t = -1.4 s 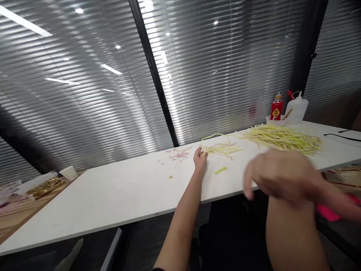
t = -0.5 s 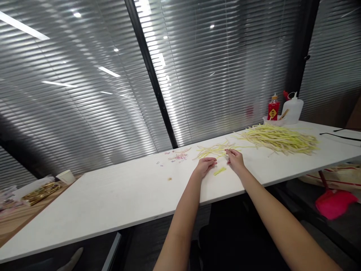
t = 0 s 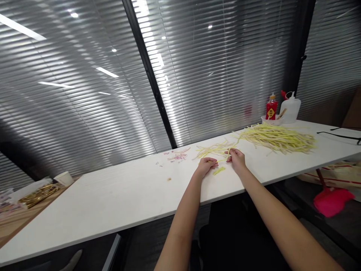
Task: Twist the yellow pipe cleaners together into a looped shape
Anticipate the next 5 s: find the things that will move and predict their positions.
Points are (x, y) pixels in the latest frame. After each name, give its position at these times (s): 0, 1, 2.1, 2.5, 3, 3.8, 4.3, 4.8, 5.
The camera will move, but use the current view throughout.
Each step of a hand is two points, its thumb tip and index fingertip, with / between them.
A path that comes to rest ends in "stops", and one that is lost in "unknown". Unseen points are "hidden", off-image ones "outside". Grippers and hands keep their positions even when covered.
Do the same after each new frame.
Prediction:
long yellow pipe cleaner: (223, 154) (226, 152) (221, 154) (215, 157) (212, 162) stops
left hand: (216, 162)/(216, 161) (211, 157)/(207, 155) (211, 158)/(207, 156) (207, 155)/(203, 153) stops
right hand: (229, 150)/(229, 150) (231, 152)/(232, 148) (236, 147)/(230, 149) (224, 151)/(221, 155) (219, 156)/(216, 158) (216, 162)/(216, 165) (216, 162)/(216, 165) (218, 158)/(217, 160) (217, 159)/(217, 160)

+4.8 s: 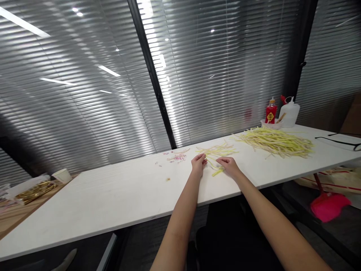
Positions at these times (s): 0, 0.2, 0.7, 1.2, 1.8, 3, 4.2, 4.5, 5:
left hand: (206, 154)/(204, 154) (206, 155)/(204, 155) (206, 155)/(203, 156) (207, 155)/(204, 157) (206, 154)/(203, 155) (203, 153)/(199, 153) (216, 159)/(215, 162) (214, 157)/(213, 161) (211, 156)/(211, 159)
right hand: (217, 160)/(216, 161) (216, 161)/(216, 162) (216, 160)/(217, 161) (215, 162)/(218, 153) (215, 163)/(214, 162) (214, 163)/(213, 162) (214, 163)/(213, 165) (215, 162)/(213, 158) (216, 160)/(214, 157)

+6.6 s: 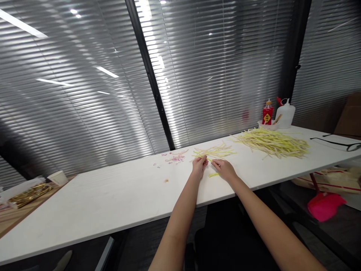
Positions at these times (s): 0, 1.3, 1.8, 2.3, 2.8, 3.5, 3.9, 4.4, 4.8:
left hand: (207, 155)/(206, 159) (197, 152)/(199, 155) (196, 153)/(197, 154) (195, 153)/(197, 155) (196, 152)/(198, 155) (199, 153)/(200, 156) (205, 154)/(207, 156) (213, 160)/(215, 162) (215, 161)/(214, 165)
right hand: (213, 163)/(211, 162) (213, 163)/(212, 164) (212, 165)/(211, 162) (212, 165)/(210, 164) (213, 164)/(211, 164) (216, 162)/(214, 162) (219, 158)/(219, 156) (217, 159)/(217, 154) (215, 161)/(214, 161)

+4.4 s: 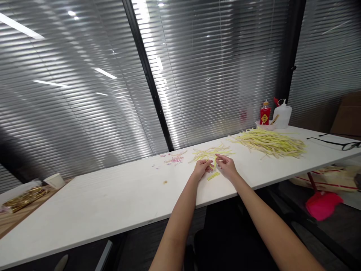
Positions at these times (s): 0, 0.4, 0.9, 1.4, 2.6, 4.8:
right hand: (216, 160)/(216, 155) (214, 161)/(213, 161) (214, 161)/(214, 165) (212, 165)/(210, 161) (213, 162)/(210, 164) (214, 161)/(214, 162)

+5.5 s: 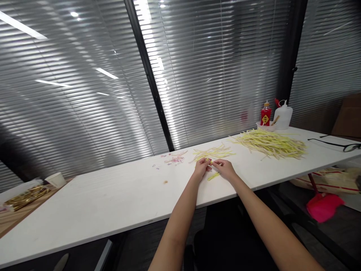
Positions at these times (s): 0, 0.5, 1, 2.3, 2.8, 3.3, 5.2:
long yellow pipe cleaner: (212, 163) (210, 164) (209, 164) (211, 162) (223, 155) (224, 154) hidden
left hand: (211, 160)/(211, 161) (212, 160)/(210, 163) (210, 159)/(208, 161) (212, 160)/(208, 158) (221, 176)/(219, 171) (215, 169)/(212, 171) (187, 154)/(188, 156)
right hand: (213, 163)/(213, 164) (213, 164)/(213, 164) (212, 165)/(211, 165) (216, 164)/(214, 165) (223, 157)/(222, 157) (224, 157)/(223, 157) (210, 166)/(209, 160)

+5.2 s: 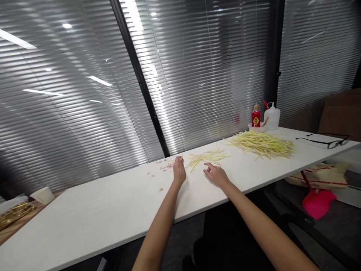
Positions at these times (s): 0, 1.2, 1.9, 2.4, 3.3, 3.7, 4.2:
left hand: (182, 160)/(183, 162) (168, 171)/(155, 158) (201, 160)/(198, 153) (199, 154)/(200, 154) (194, 150)/(196, 150) (201, 151)/(203, 152) (201, 150)/(204, 156)
right hand: (206, 170)/(204, 165) (211, 170)/(210, 165) (212, 162)/(211, 161) (214, 152)/(211, 146) (206, 153)/(202, 147) (204, 153)/(204, 152) (205, 151)/(202, 149)

